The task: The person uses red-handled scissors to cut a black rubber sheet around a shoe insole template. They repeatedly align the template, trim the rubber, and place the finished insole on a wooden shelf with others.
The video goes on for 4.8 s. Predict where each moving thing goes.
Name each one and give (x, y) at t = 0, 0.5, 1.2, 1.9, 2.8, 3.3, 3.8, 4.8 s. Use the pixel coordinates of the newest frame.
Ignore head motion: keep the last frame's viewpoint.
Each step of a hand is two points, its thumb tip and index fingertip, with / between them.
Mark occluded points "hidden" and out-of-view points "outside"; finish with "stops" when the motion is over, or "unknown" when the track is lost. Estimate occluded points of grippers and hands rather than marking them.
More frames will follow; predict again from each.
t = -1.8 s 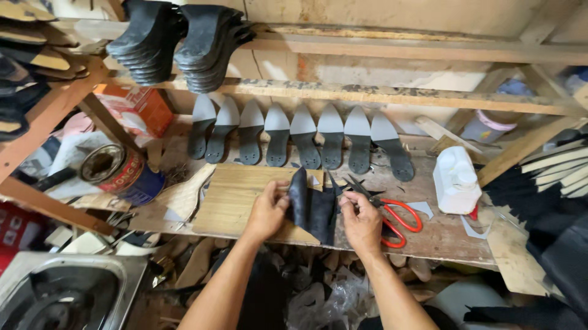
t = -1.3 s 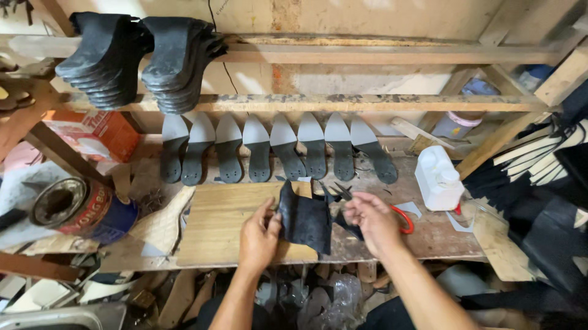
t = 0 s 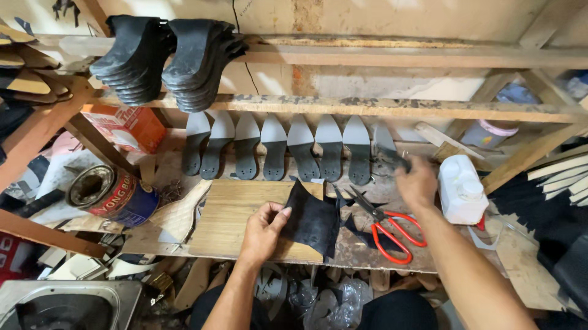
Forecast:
black rubber sheet: (311, 221) (276, 243) (254, 295) (325, 265) (338, 274) (319, 277) (306, 279) (310, 280)
grey and black shoe insole: (389, 149) (362, 201) (296, 275) (293, 279) (300, 300) (303, 322) (312, 324) (317, 323)
left hand: (292, 205)/(289, 209) (253, 238)/(260, 233) (240, 276)/(253, 268) (257, 269)/(269, 253) (278, 306)/(261, 256) (283, 321)/(257, 265) (290, 315)/(292, 297) (292, 301)/(291, 311)
right hand: (394, 158)/(407, 141) (387, 238)/(387, 219) (308, 322)/(303, 290) (336, 262)/(334, 242) (355, 269)/(358, 261) (333, 273)/(334, 260) (323, 276)/(326, 266) (330, 279)/(336, 269)

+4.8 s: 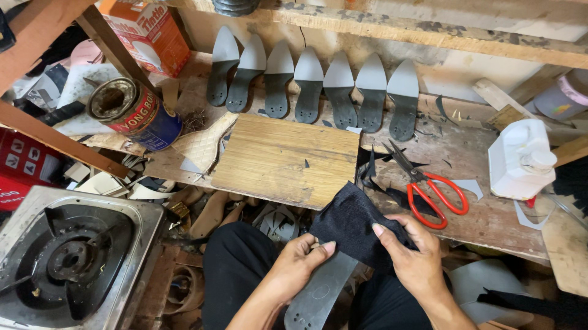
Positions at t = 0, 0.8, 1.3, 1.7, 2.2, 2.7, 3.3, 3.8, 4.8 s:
black rubber sheet: (355, 226) (360, 213) (368, 237) (357, 257) (350, 264) (342, 204) (347, 159) (307, 162) (328, 222)
grey and black shoe insole: (331, 270) (337, 259) (350, 269) (351, 280) (344, 288) (328, 260) (311, 215) (299, 217) (332, 280)
left hand: (334, 244)/(330, 254) (329, 235)/(334, 236) (333, 236)/(333, 215) (324, 233)/(320, 235) (335, 266)/(337, 259) (334, 263)/(341, 252) (315, 208)/(317, 209) (306, 216)/(312, 212) (310, 259)/(321, 259)
right hand: (378, 229)/(384, 220) (366, 256)/(381, 221) (363, 260)/(367, 231) (365, 276)/(360, 254) (366, 273)/(365, 258) (375, 220)/(380, 210) (290, 173)/(286, 147) (324, 150)/(350, 117) (339, 261)/(340, 244)

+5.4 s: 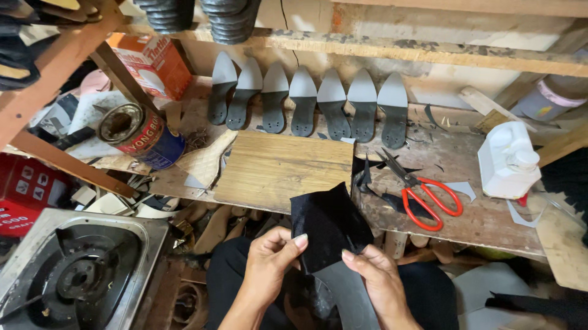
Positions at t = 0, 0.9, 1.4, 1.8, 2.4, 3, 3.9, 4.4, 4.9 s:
black rubber sheet: (329, 227) (314, 210) (312, 202) (327, 232) (316, 231) (308, 224) (305, 186) (302, 189) (317, 188)
grey and black shoe insole: (343, 275) (331, 246) (332, 229) (342, 251) (333, 250) (318, 246) (317, 214) (316, 217) (330, 216)
red-handled scissors: (416, 187) (416, 187) (416, 187) (416, 187) (416, 187) (416, 187) (411, 187) (414, 208) (357, 270)
left hand: (303, 239)/(297, 248) (307, 224)/(302, 210) (327, 233)/(320, 209) (345, 262)/(340, 226) (335, 262)/(327, 226) (319, 248)/(311, 214) (312, 213)/(309, 190) (310, 213)/(305, 190) (325, 213)/(323, 194)
right hand: (349, 255)/(345, 257) (359, 277)/(330, 267) (359, 250)/(360, 234) (374, 229)/(379, 203) (363, 228)/(370, 209) (391, 214)/(394, 201) (425, 207)/(438, 187) (427, 237)/(420, 222) (360, 287)/(353, 277)

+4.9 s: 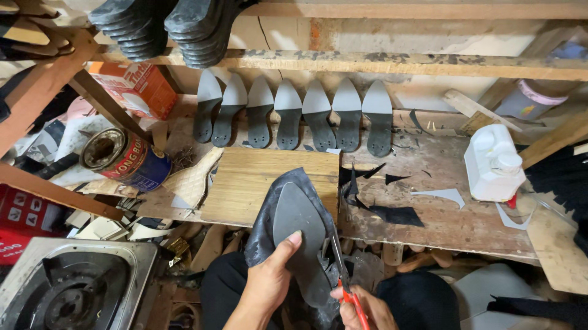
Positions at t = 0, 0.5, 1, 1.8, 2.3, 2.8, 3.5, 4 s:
black rubber sheet: (287, 211) (284, 219) (281, 223) (282, 234) (283, 232) (293, 238) (291, 233) (286, 251)
grey and black shoe insole: (301, 240) (300, 247) (296, 252) (295, 263) (295, 261) (302, 263) (297, 258) (285, 277)
red-handled scissors: (346, 286) (344, 280) (348, 287) (347, 289) (345, 287) (347, 282) (351, 270) (354, 289)
left hand: (295, 238)/(294, 216) (293, 242)/(293, 219) (292, 248)/(292, 222) (293, 258)/(294, 230) (294, 254)/(294, 226) (303, 259)/(303, 230) (298, 251)/(303, 223) (286, 270)/(294, 244)
right hand: (344, 309)/(337, 298) (349, 302)/(337, 295) (347, 309)/(345, 305) (354, 310)/(345, 309) (349, 309)/(342, 306) (356, 296)/(339, 296) (362, 284)/(346, 291) (370, 311)/(357, 313)

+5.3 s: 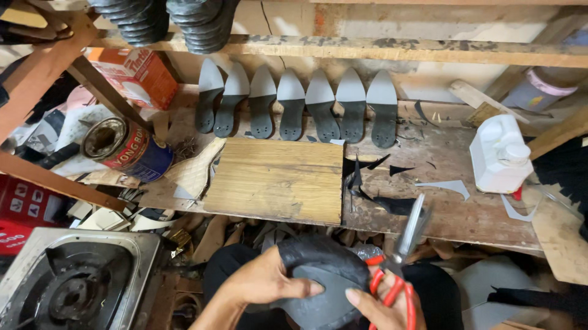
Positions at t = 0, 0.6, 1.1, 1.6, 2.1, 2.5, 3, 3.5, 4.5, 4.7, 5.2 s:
black rubber sheet: (323, 258) (317, 240) (287, 202) (302, 212) (288, 210) (282, 210) (284, 214) (277, 216) (301, 214) (305, 215) (308, 231)
grey and black shoe insole: (308, 293) (271, 239) (247, 197) (266, 207) (251, 206) (244, 207) (249, 209) (247, 210) (274, 195) (278, 193) (287, 202)
red-handled scissors: (395, 266) (375, 246) (333, 299) (337, 279) (330, 282) (328, 287) (331, 287) (332, 291) (335, 268) (340, 269) (347, 269)
left hand: (317, 287)/(332, 258) (292, 261)/(292, 235) (264, 214)/(262, 198) (279, 224)/(277, 207) (266, 226)/(265, 207) (260, 226)/(258, 207) (262, 230)/(261, 210) (249, 223)/(256, 207) (277, 214)/(286, 198) (279, 216)/(290, 196) (286, 226)/(299, 206)
right hand: (362, 294)/(364, 275) (343, 265)/(351, 248) (341, 309)/(329, 305) (341, 297)/(332, 292) (343, 300)/(331, 296) (335, 310)/(330, 308) (335, 307)/(335, 306) (337, 310)/(330, 312) (349, 282)/(335, 287) (350, 283)/(340, 289) (356, 284)/(346, 293)

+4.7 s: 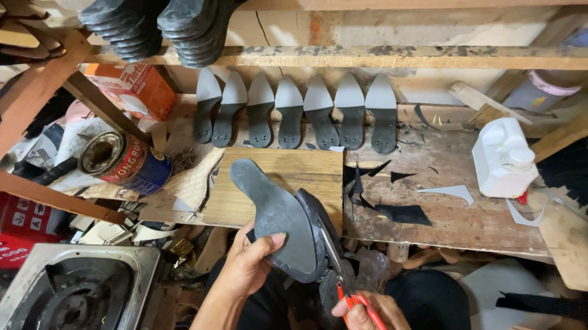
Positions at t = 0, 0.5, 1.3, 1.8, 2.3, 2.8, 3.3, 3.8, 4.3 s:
black rubber sheet: (305, 237) (309, 254) (311, 271) (323, 231) (346, 219) (352, 231) (339, 241) (304, 174) (265, 135)
grey and black shoe insole: (276, 214) (285, 223) (293, 238) (302, 194) (345, 263) (358, 275) (345, 280) (334, 214) (294, 158)
red-handled scissors: (345, 284) (352, 284) (362, 282) (394, 220) (395, 200) stops
left hand: (277, 239)/(288, 216) (285, 251)/(298, 226) (288, 271)/(304, 242) (317, 242)/(322, 226) (329, 254)/(349, 224) (339, 261)/(325, 211) (336, 273)/(336, 242) (297, 202)/(295, 179) (282, 189)/(280, 185)
right hand: (355, 305)/(345, 309) (361, 306)/(352, 314) (369, 312)/(365, 319) (389, 239)/(415, 241) (395, 223)/(383, 226) (369, 254)/(379, 261) (356, 271)/(348, 252) (366, 260)/(352, 208) (304, 190)/(309, 165)

